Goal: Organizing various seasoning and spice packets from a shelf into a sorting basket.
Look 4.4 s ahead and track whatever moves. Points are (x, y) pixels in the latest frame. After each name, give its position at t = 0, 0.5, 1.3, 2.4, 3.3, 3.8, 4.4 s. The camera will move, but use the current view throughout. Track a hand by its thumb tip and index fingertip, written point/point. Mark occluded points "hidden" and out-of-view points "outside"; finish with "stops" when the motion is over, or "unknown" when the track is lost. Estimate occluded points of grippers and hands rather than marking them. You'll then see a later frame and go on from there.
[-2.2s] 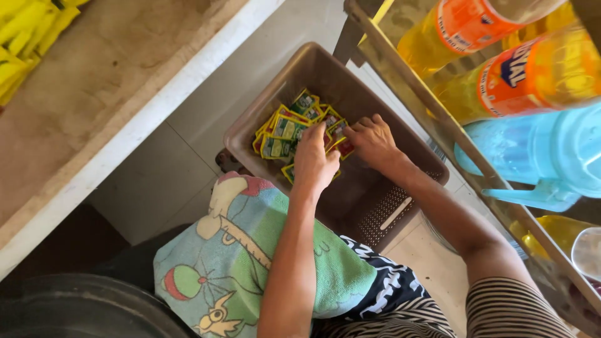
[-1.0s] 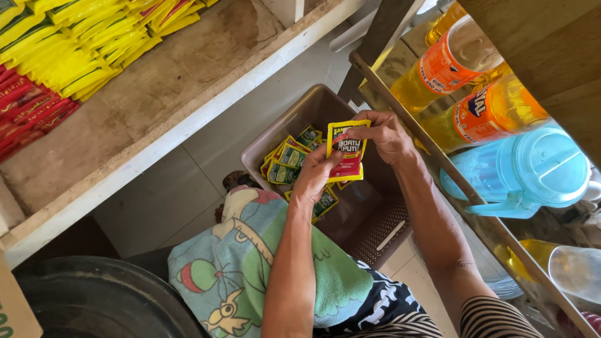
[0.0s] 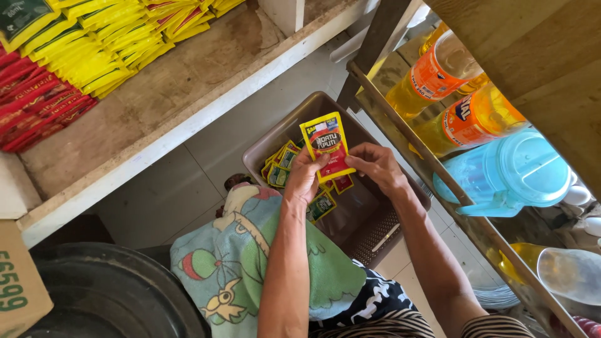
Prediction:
red and yellow Datu Puti sachet: (328, 146) (324, 147) (272, 119) (182, 19) outside outside hidden
left hand: (327, 155)/(326, 143) (325, 158)/(319, 140) (273, 132)/(265, 113) (189, 44)/(139, 12) (167, 6)/outside (168, 0)/outside (281, 109)/(271, 91)
right hand: (347, 160)/(346, 158) (344, 157)/(347, 154) (310, 145)/(308, 131) (237, 45)/(220, 33) (223, 6)/outside (228, 11)/outside (308, 91)/(296, 87)

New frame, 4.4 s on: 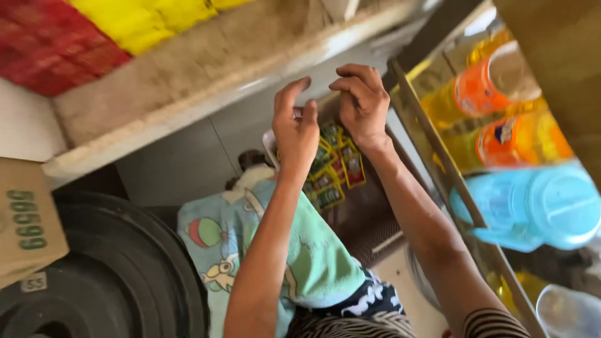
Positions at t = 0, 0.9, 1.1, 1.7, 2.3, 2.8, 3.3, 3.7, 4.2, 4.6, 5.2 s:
green and yellow Datu Puti sachet: hidden (321, 137) (321, 137) (321, 137) (328, 137) (341, 150) (343, 149) (359, 155) (347, 152) (347, 149) (342, 140)
left hand: (314, 103)/(308, 82) (312, 126)/(308, 116) (316, 122)/(312, 113) (318, 118)/(314, 108) (304, 115)/(301, 107) (335, 135)/(335, 124) (332, 128)/(332, 124) (320, 122)/(321, 121) (340, 132)/(339, 129) (339, 129)/(336, 127) (332, 124)/(327, 122)
right hand: (347, 90)/(335, 85) (348, 176)/(347, 170) (336, 167)/(337, 159) (316, 143)/(322, 128) (348, 139)/(344, 131) (378, 137)/(383, 117) (357, 142)/(353, 141) (371, 147)/(369, 146) (366, 146)/(363, 139) (358, 148)/(357, 143) (355, 155)/(352, 153)

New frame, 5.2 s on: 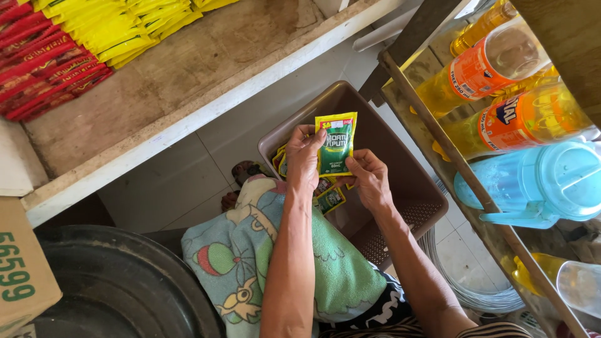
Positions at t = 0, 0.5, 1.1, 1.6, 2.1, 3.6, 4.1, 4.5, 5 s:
green and yellow Datu Puti sachet: (335, 145) (337, 144) (334, 145) (333, 144) (323, 144) outside (71, 5) (80, 7) (80, 7)
left hand: (324, 131)/(319, 129) (325, 132)/(320, 130) (318, 132)/(314, 132) (318, 137)/(314, 135) (308, 149)/(303, 128) (61, 90)/(97, 57) (64, 92)/(100, 60) (62, 90)/(100, 59) (92, 102)/(123, 69)
right hand: (350, 157)/(346, 156) (352, 155)/(354, 158) (336, 170)/(345, 148) (347, 168)/(347, 152) (332, 160)/(328, 136) (90, 6)/outside (121, 50)/(82, 18) (122, 56)/(80, 10) (147, 42)/(129, 13)

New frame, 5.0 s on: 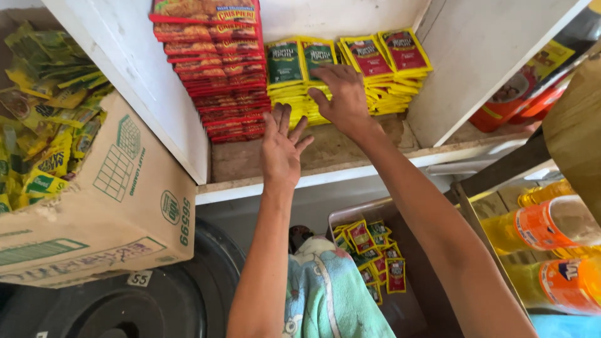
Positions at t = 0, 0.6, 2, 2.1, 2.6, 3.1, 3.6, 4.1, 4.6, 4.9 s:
green and yellow Datu Puti sachet: (373, 294) (373, 294) (373, 294) (373, 294) (384, 249) (408, 230) (424, 228) stops
left hand: (265, 117)/(283, 103) (336, 166)/(346, 151) (356, 179)/(373, 174) (358, 178)/(374, 173) (371, 178)/(384, 175) (387, 215)/(387, 203) (394, 218)/(392, 218) (392, 212)/(394, 214) (390, 208)/(393, 209) (388, 207)/(390, 208)
right hand: (313, 92)/(313, 75) (392, 161)/(390, 153) (375, 261)/(380, 258) (375, 261)/(379, 259) (378, 253)/(382, 251) (393, 230)/(394, 227) (412, 223)/(408, 221) (410, 232)/(406, 232) (407, 243)/(405, 244) (410, 244)/(408, 247)

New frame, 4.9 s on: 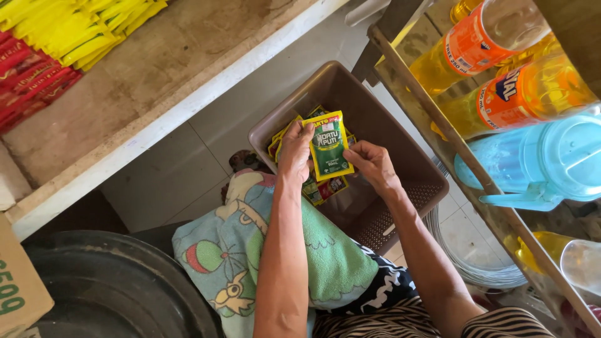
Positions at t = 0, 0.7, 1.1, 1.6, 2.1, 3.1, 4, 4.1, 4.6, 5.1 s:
green and yellow Datu Puti sachet: (329, 146) (333, 149) (338, 135) (243, 54) outside outside outside outside outside hidden
left hand: (310, 123)/(314, 122) (320, 130)/(325, 128) (311, 126)/(325, 108) (245, 124)/(229, 88) (139, 63)/outside (111, 38)/outside (173, 81)/(135, 35) (204, 108)/(179, 63) (304, 134)/(298, 112) (285, 138)/(277, 128)
right hand: (345, 153)/(346, 157) (352, 160)/(345, 140) (352, 149)/(345, 116) (278, 83)/(268, 32) outside (127, 25)/outside (172, 44)/outside (188, 58)/(144, 16) (309, 128)/(300, 106) (348, 152)/(350, 140)

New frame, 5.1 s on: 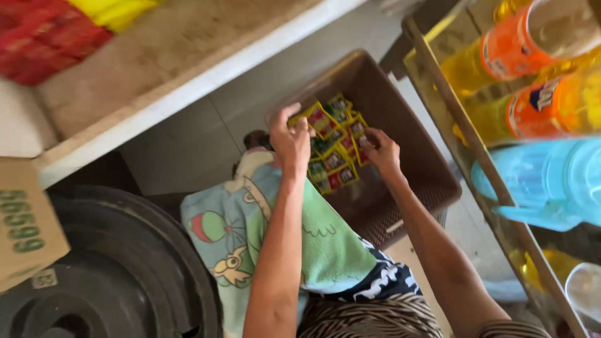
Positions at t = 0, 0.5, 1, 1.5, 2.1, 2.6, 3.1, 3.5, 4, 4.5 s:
red and yellow Datu Puti sachet: (319, 120) (319, 120) (319, 120) (320, 98) (319, 96) hidden hidden hidden hidden (330, 101)
left hand: (302, 118)/(296, 106) (313, 108)/(306, 92) (305, 96)/(295, 85) (302, 96)/(293, 88) (305, 90)/(297, 81) (307, 87)/(298, 78) (308, 86)/(299, 78) stops
right hand: (364, 142)/(367, 130) (352, 168)/(352, 167) (338, 143)/(339, 133) (314, 105)/(322, 85) (315, 106)/(316, 94) (319, 112)/(302, 94) (308, 106)/(303, 101) (309, 112)/(307, 106) (301, 115)/(301, 110) (324, 132)/(319, 124)

